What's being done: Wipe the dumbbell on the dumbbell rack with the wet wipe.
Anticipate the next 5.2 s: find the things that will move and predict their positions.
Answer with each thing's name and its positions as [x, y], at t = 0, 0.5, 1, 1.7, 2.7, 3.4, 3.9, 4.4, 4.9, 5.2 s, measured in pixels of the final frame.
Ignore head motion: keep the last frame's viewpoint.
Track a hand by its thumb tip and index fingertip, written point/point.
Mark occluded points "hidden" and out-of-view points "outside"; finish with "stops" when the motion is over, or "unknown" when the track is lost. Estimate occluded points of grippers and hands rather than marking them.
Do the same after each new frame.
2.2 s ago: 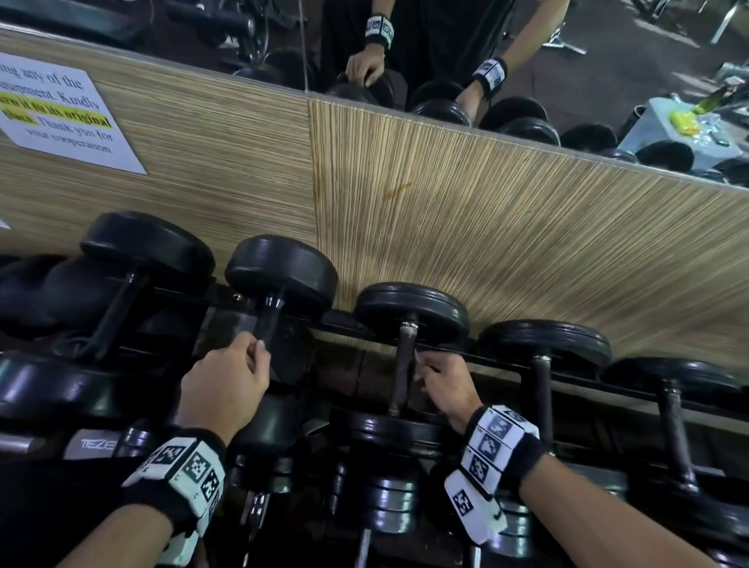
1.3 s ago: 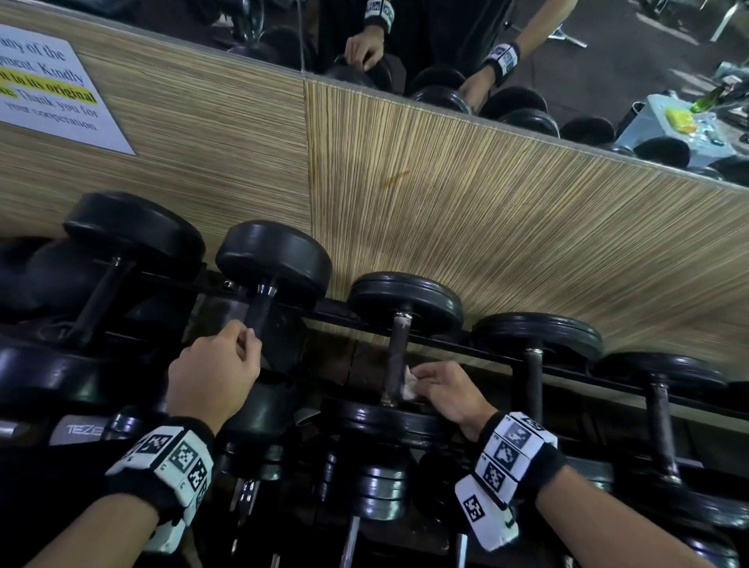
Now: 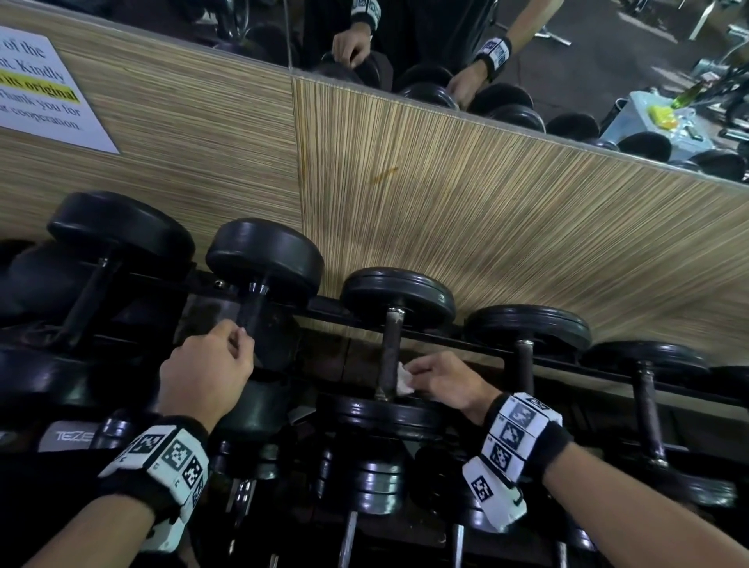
white wet wipe: [404, 379] [378, 356] [387, 359] [400, 362] [396, 325] [386, 321] [377, 378] [388, 317] [378, 348] [370, 368]
left hand: [240, 333]/[238, 352] [239, 331]/[237, 351] [239, 331]/[237, 352] [240, 331]/[238, 353] [235, 332]/[232, 354] [235, 331]/[233, 355] [379, 391]/[380, 358] [381, 327]/[381, 325] [376, 341]/[379, 360] [368, 371]/[370, 389]
right hand: [403, 381]/[397, 386] [406, 377]/[388, 372] [406, 367]/[392, 366] [402, 366]/[401, 376] [394, 320]/[389, 322] [386, 326]/[380, 327] [384, 377]/[383, 370] [535, 408]/[529, 417] [543, 412]/[536, 421] [544, 413]/[535, 422]

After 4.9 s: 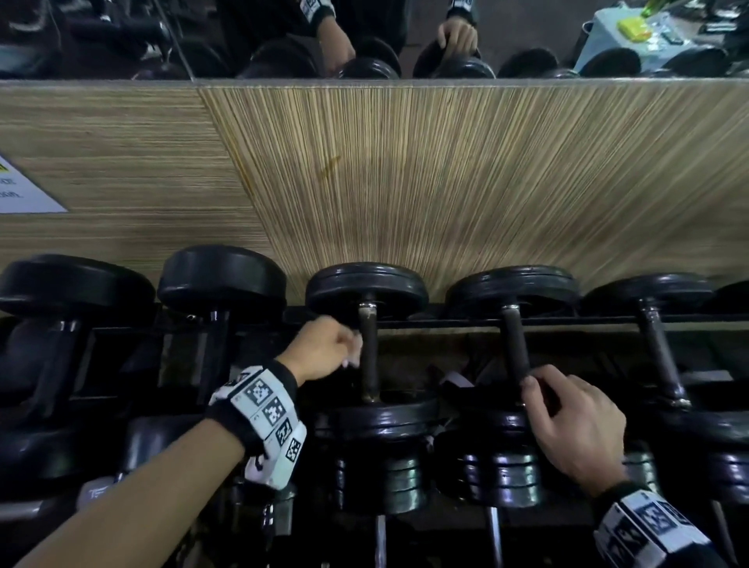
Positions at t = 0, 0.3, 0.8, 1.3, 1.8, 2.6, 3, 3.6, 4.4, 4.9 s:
white wet wipe: [355, 349] [352, 370] [354, 344] [355, 335] [378, 324] [354, 353] [349, 369] [354, 380] [353, 332] [353, 391]
left hand: [352, 342]/[356, 362] [352, 374]/[354, 393] [347, 354]/[352, 364] [356, 340]/[365, 348] [355, 320]/[367, 326] [343, 357]/[354, 371] [347, 372]/[354, 385] [355, 384]/[366, 395] [356, 330]/[365, 314] [351, 386]/[352, 401]

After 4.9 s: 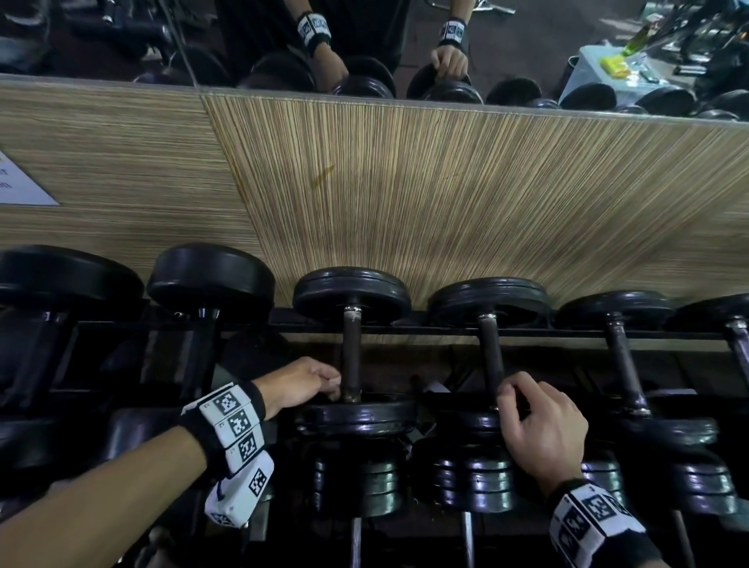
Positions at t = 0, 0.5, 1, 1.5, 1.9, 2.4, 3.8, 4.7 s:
white wet wipe: [335, 391] [361, 360] [322, 379] [204, 400] [236, 388] hidden [182, 398] [166, 381]
left hand: [333, 387]/[333, 400] [331, 370]/[350, 376] [312, 378]/[320, 364] [175, 383]/[171, 386] [40, 394]/[33, 406] [40, 390]/[27, 413] [34, 389]/[29, 407] [166, 379]/[171, 371]
right hand: [513, 388]/[508, 400] [514, 388]/[507, 399] [449, 378]/[449, 382] [217, 388]/[211, 392] [242, 378]/[245, 384] [218, 390]/[214, 402] [186, 393]/[180, 400] [172, 388]/[161, 388]

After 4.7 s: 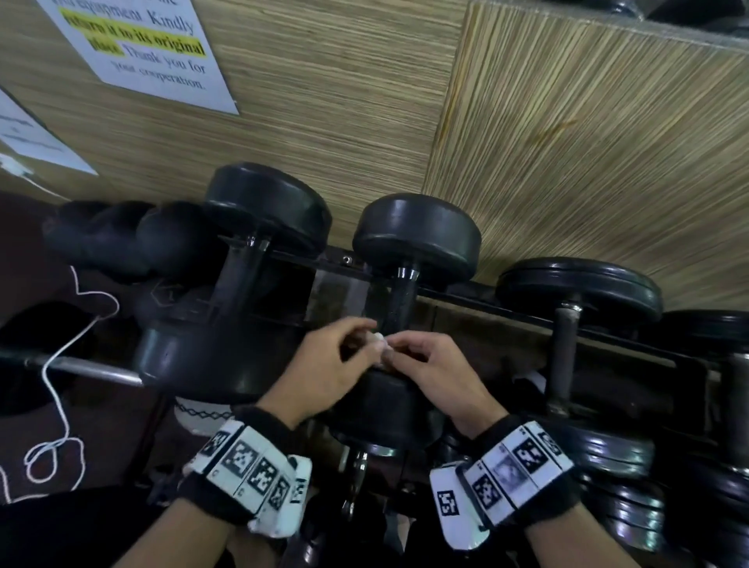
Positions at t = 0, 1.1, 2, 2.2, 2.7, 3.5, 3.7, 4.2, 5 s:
white wet wipe: [377, 344] [367, 347] [375, 345] [375, 344] [390, 339] [425, 278] [427, 283] [382, 288] [425, 283]
left hand: [380, 343]/[377, 332] [363, 352]/[365, 363] [371, 354]/[370, 359] [368, 355]/[380, 363] [392, 345]/[391, 343] [367, 324]/[374, 331] [369, 325]/[375, 332] stops
right hand: [384, 353]/[373, 351] [432, 325]/[412, 339] [426, 327]/[407, 345] [427, 327]/[408, 346] [387, 341]/[379, 339] [421, 290]/[409, 294] [428, 279]/[414, 289] [391, 283]/[390, 308] [420, 292]/[404, 291]

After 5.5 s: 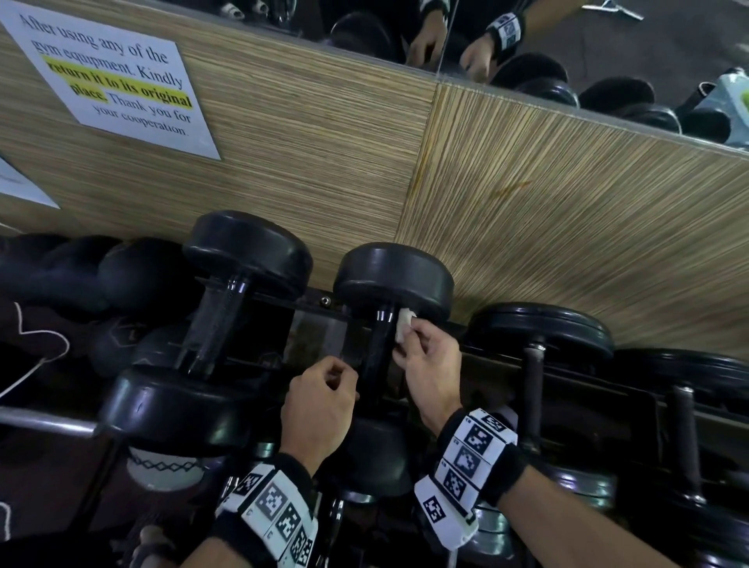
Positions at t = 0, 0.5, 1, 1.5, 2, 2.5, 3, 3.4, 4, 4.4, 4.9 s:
white wet wipe: [404, 324] [368, 362] [365, 318] [366, 317] [366, 317] [366, 318] [364, 361] [410, 353] [404, 361] [400, 366] [395, 373]
left hand: [351, 370]/[359, 381] [364, 353]/[369, 349] [366, 325]/[376, 332] [361, 321]/[369, 330] [359, 316]/[368, 325] [363, 318]/[372, 327] [360, 353]/[352, 341] [197, 327]/[193, 332] [195, 330]/[199, 334] stops
right hand: [405, 329]/[392, 329] [381, 366]/[377, 356] [406, 367]/[388, 376] [401, 372]/[385, 382] [401, 372]/[385, 381] [402, 372]/[386, 382] [372, 355]/[368, 350] [406, 347]/[399, 356] [399, 352]/[384, 355] [398, 365]/[382, 370] [399, 379]/[385, 390]

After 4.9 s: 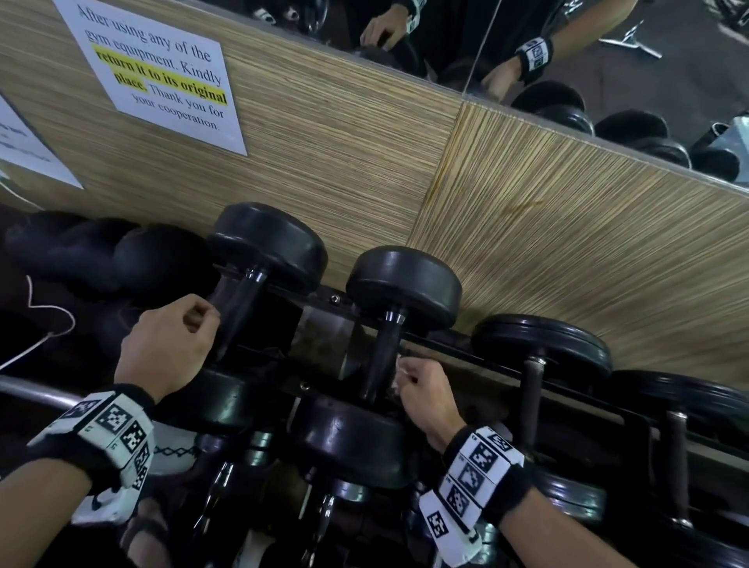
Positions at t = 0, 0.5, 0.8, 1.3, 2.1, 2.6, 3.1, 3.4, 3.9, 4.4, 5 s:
white wet wipe: [398, 372] [395, 380] [393, 384] [405, 342] [399, 354] [361, 385] [363, 378] [380, 321] [366, 349] [370, 366] [359, 370]
left hand: [214, 314]/[218, 321] [211, 312]/[216, 321] [213, 309]/[215, 320] [212, 311]/[216, 320] [211, 312]/[213, 322] [209, 314]/[216, 323] [207, 313]/[213, 324] [209, 314]/[214, 325] [207, 316]/[215, 324] [366, 369]/[352, 373] [362, 367]/[351, 382]
right hand: [401, 379]/[388, 388] [392, 390]/[378, 393] [387, 394]/[376, 399] [401, 349]/[389, 357] [395, 348]/[398, 354] [360, 383]/[362, 388] [364, 379]/[363, 376] [382, 324]/[381, 325] [365, 353]/[368, 360] [397, 375]/[394, 375] [418, 378]/[397, 392]

